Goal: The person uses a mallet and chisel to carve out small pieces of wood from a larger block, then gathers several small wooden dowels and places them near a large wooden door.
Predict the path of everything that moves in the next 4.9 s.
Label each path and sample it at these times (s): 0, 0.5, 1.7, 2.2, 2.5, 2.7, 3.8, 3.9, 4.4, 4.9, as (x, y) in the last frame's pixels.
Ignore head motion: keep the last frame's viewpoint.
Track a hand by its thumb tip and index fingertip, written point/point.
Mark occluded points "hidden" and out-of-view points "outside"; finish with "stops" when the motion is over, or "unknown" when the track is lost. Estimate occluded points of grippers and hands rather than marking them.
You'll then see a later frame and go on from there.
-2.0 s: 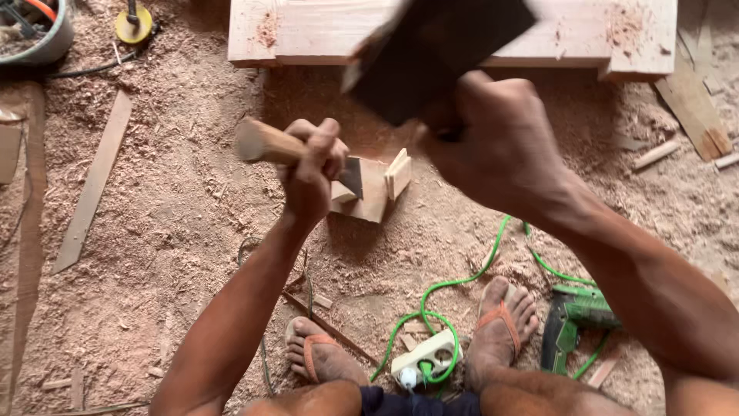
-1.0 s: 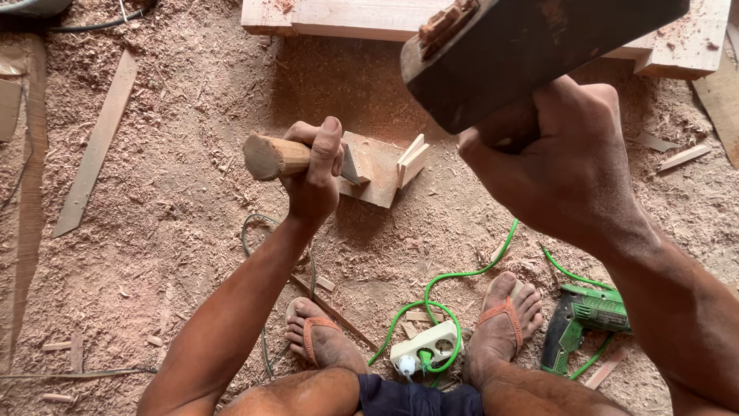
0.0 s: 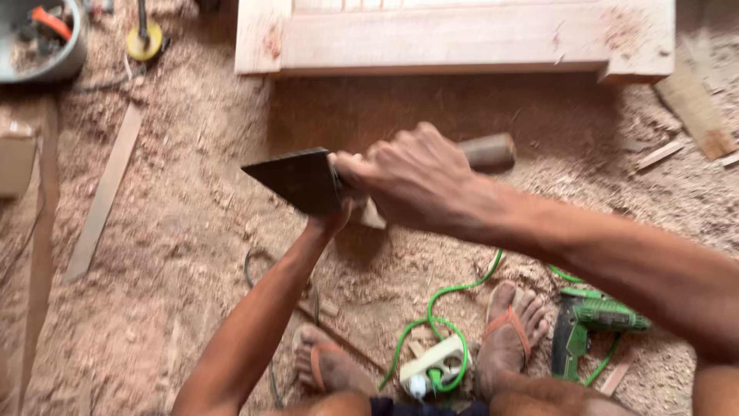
wooden-handled chisel: (295, 176) (281, 172) (302, 174) (292, 174) (285, 174) (263, 178) (278, 191) (278, 187) (287, 180) (313, 172)
hatchet used as a mallet: (346, 176) (503, 121) (490, 46) (353, 170) (470, 97) (483, 98) (447, 98) (444, 98) outside (339, 168)
left hand: (363, 175)/(354, 170) (303, 139)/(299, 162) (325, 145)/(320, 166) (365, 178)/(361, 179) (304, 144)/(304, 168) (279, 144)/(279, 167) (294, 159)/(292, 182) (295, 155)/(292, 179) (305, 147)/(305, 172) (335, 174)/(338, 177)
right hand: (366, 166)/(369, 165) (466, 162)/(479, 153) (390, 115)/(403, 91) (386, 175)/(373, 164) (439, 149)/(454, 135) (441, 152)/(453, 128) (417, 159)/(427, 139) (417, 163)/(426, 141) (379, 124)/(394, 102) (355, 165)/(345, 161)

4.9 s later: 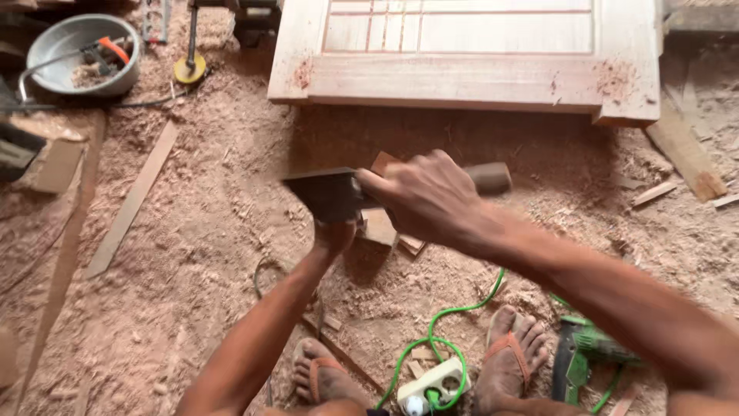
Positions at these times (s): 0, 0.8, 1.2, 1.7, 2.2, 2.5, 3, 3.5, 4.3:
wooden-handled chisel: (344, 186) (400, 173) (415, 132) (471, 87) (496, 89) (509, 74) (576, 141) (517, 102) outside
hatchet used as a mallet: (358, 192) (507, 211) (492, 212) stops
left hand: (354, 196)/(358, 199) (427, 180)/(415, 155) (408, 160)/(351, 119) (456, 252)/(462, 240) (452, 246)/(447, 238) (389, 160)/(382, 150) (358, 98)/(355, 96) (423, 115)/(423, 116) (445, 132)/(455, 125)
right hand: (381, 184)/(372, 180) (407, 241)/(398, 189) (412, 164)/(403, 161) (449, 107)/(444, 124) (473, 110)/(467, 127) (487, 113)/(476, 126) (540, 162)/(543, 174) (481, 121)/(500, 133) (343, 4)/(360, 7)

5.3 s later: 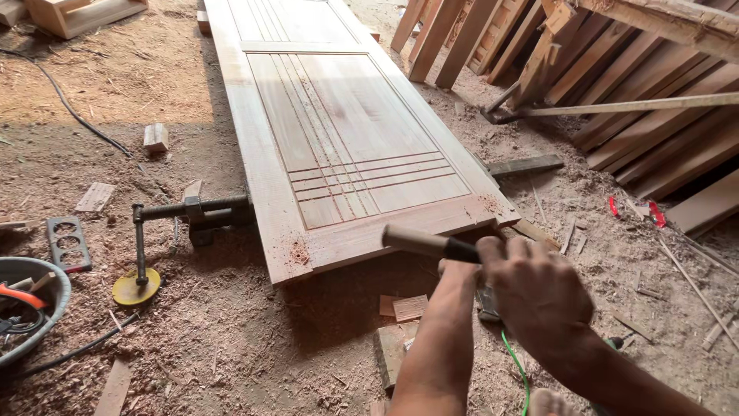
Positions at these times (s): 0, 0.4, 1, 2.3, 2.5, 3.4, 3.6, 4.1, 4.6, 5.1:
wooden-handled chisel: (448, 248) (469, 250) (476, 237) (498, 252) (499, 265) (422, 308) (418, 313) (408, 298) (430, 280) (422, 282)
small wood piece: (436, 364) (436, 364) (436, 364) (436, 364) (436, 364) (378, 284) (375, 244) (481, 213) (455, 219) (397, 224)
pale wood slab: (410, 307) (410, 307) (410, 307) (410, 307) (410, 307) (410, 307) (415, 336) (410, 329) (424, 311) (418, 317)
left hand: (479, 258)/(471, 247) (467, 264)/(458, 253) (419, 288)/(415, 281) (401, 313)/(406, 309) (428, 331)/(420, 328) (383, 255)/(379, 252) (384, 217)/(382, 215) (489, 231)/(479, 192) (453, 240)/(456, 197) (415, 240)/(405, 196)
right hand: (491, 264)/(505, 249) (517, 268)/(528, 256) (533, 250)/(540, 239) (508, 275)/(505, 283) (499, 280)/(502, 293) (442, 331)/(436, 313) (438, 341)/(441, 321) (433, 322)/(429, 314) (436, 316)/(445, 308) (429, 319)/(433, 314)

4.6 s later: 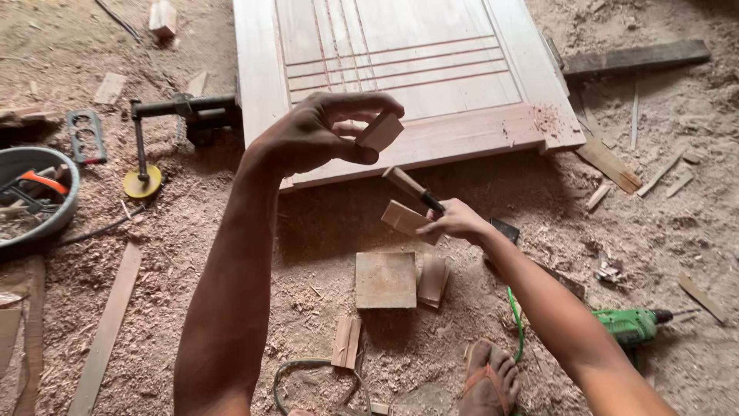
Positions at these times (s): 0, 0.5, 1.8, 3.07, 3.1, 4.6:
wooden-handled chisel: (423, 195) (401, 196) (421, 244) (415, 191) (415, 191) (472, 160)
small wood piece: (380, 132) (317, 134) (276, 161) (251, 178) (254, 176) (385, 281)
tan wood slab: (432, 278) (432, 278) (424, 274) (285, 285) stops
pinkish wood slab: (395, 215) (376, 227) (313, 265) stops
pale wood slab: (416, 225) (393, 231) hidden (323, 288) stops
left hand: (374, 157)/(394, 104) (336, 153)/(344, 99) (305, 126)/(288, 143) (269, 177)/(252, 179) (270, 179)/(252, 178) (389, 300)/(389, 273)
right hand: (421, 232)/(434, 225) (398, 235)/(408, 230) (423, 283)/(435, 253) (402, 198)/(403, 214) (404, 196)/(403, 213) (449, 159)/(466, 176)

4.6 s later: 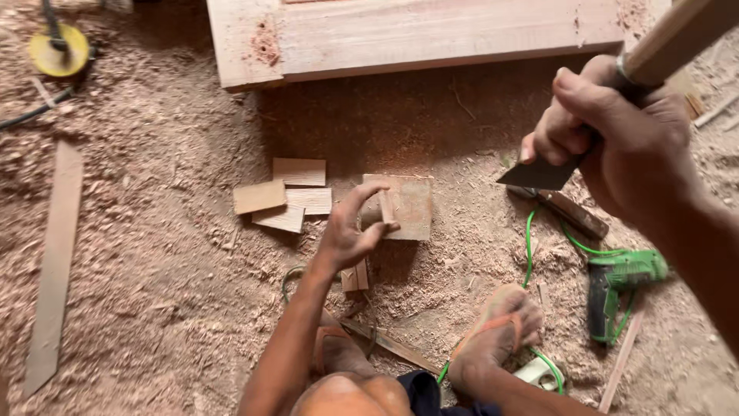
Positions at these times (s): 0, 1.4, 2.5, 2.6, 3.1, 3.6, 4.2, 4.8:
wooden-handled chisel: (612, 98) (462, 202) (468, 208) (498, 238) (449, 198) (495, 221) (451, 243) (503, 265)
small wood piece: (386, 208) (401, 221) (405, 218) (407, 220) (380, 224) (397, 234) (394, 230) (408, 225)
thin wooden dowel: hidden hidden hidden hidden (398, 197) (395, 134) stops
left hand: (384, 224)/(387, 191) (398, 234)/(408, 195) (400, 218)/(413, 187) (404, 222)/(409, 195) (377, 240)/(386, 224) (387, 242)/(394, 215) (399, 236)/(401, 208) (411, 226)/(409, 206)
right hand: (567, 81)/(589, 123) (427, 173)/(435, 190) (433, 183)/(434, 204) (425, 177)/(427, 195) (427, 180)/(433, 193) (481, 194)/(482, 211) (422, 210)/(433, 221) (416, 182)/(422, 194)

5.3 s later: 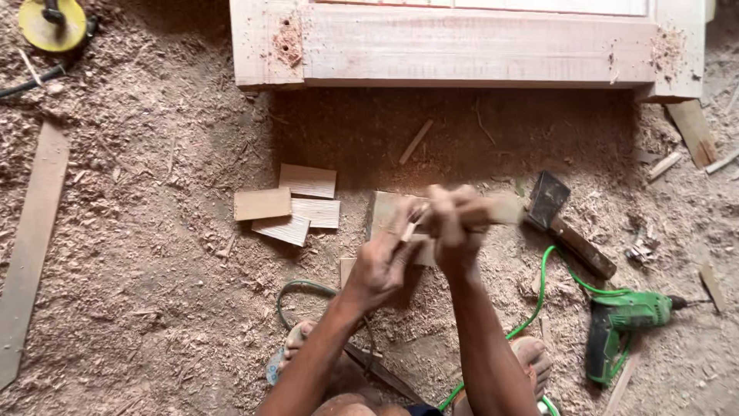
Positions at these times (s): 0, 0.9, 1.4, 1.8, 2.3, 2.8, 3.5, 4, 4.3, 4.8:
wooden-handled chisel: (471, 213) (509, 256) (488, 260) (474, 227) (462, 212) (547, 238) (530, 245) (514, 264) (533, 301) (482, 269)
small wood piece: (409, 231) (410, 243) (431, 249) (425, 226) (416, 223) (414, 229) (416, 231) (420, 233) (427, 242) (431, 260)
left hand: (418, 238)/(410, 199) (413, 247)/(418, 226) (437, 253)/(435, 229) (420, 226)/(423, 191) (422, 222)/(425, 185) (410, 229)/(412, 206) (419, 233)/(425, 220) (426, 238)/(431, 220) (435, 228)/(440, 217) (427, 243)/(437, 227)
right hand: (440, 194)/(445, 209) (482, 223)/(491, 237) (456, 224)/(458, 237) (439, 197)/(443, 204) (433, 190)/(433, 213) (541, 204)/(533, 232) (518, 212)/(510, 234) (486, 232)/(490, 245) (476, 259)/(474, 277) (467, 224)/(463, 233)

